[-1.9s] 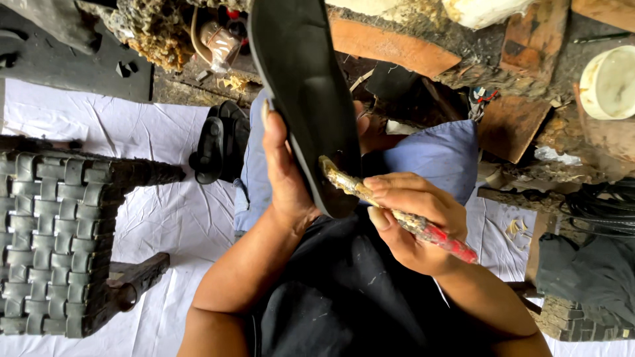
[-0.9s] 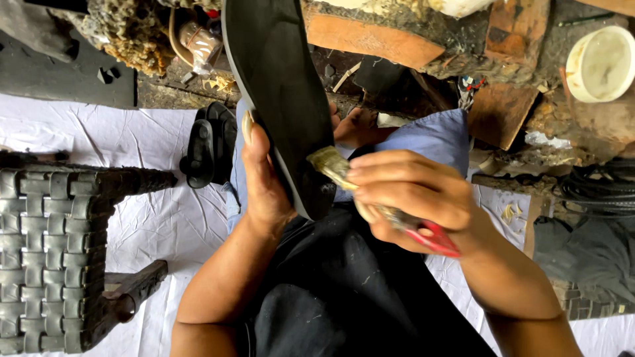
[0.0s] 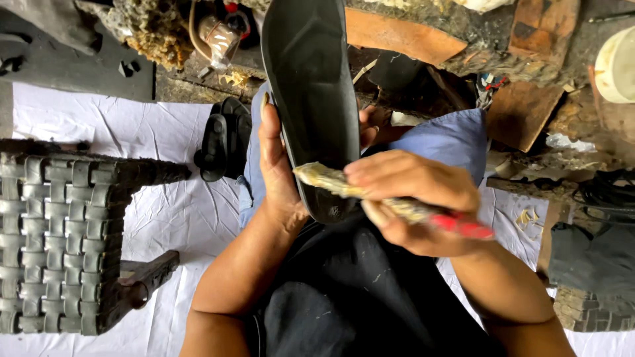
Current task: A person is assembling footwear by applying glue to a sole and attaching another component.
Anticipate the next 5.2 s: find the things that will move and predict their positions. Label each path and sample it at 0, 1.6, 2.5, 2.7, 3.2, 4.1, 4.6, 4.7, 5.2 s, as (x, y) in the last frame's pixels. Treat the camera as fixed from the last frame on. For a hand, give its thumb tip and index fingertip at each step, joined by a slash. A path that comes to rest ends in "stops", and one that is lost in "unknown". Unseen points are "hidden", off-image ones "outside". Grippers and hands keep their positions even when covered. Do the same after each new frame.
black shoe sole: (313, 102) (285, 97) (264, 103) (300, 145) (283, 140) (272, 140) (278, 142) (276, 140) (272, 137)
red-handled glue brush: (393, 202) (406, 190) outside outside outside outside stops
left hand: (267, 111)/(353, 105) (250, 122)/(316, 96) (207, 117)/(273, 89) (270, 139)/(310, 122) (232, 143)/(293, 129) (229, 139)/(287, 131) (238, 140)/(289, 134) (236, 138)/(289, 132) (229, 135)/(287, 129)
right hand: (371, 209)/(366, 195) (374, 189)/(378, 180) outside outside outside outside outside outside outside

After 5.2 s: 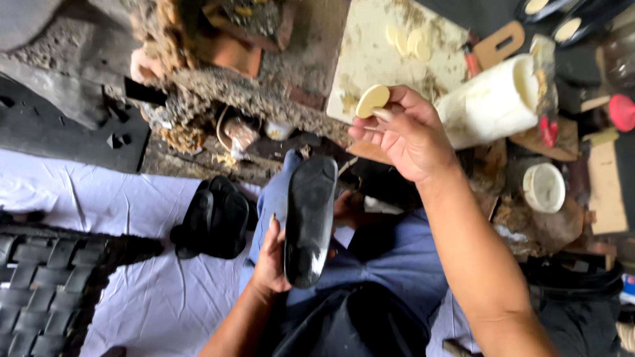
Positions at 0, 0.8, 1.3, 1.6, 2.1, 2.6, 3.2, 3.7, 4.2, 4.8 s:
black shoe sole: (310, 221) (330, 224) (350, 207) (365, 207) (376, 210) (373, 209) (363, 205) (357, 204) (352, 197) (348, 193)
cream oval pad: (372, 100) (423, 219) (447, 250) (427, 269) (384, 272) (369, 273) (368, 259) (360, 259) stops
left hand: (274, 218)/(321, 215) (286, 232)/(335, 220) (292, 223)/(354, 209) (314, 218)/(373, 210) (333, 219)/(373, 210) (328, 217)/(369, 211) (311, 214)/(367, 205) (305, 214)/(362, 203) (305, 217)/(367, 200) (302, 219)/(351, 197)
right hand: (382, 114)/(375, 99) (422, 230)/(432, 223) (452, 260)/(447, 240) (446, 273)/(437, 255) (392, 264)/(392, 266) (373, 267)/(372, 269) (380, 296)/(366, 269) (369, 297)/(357, 267) (379, 316)/(365, 276) (364, 303)/(357, 273)

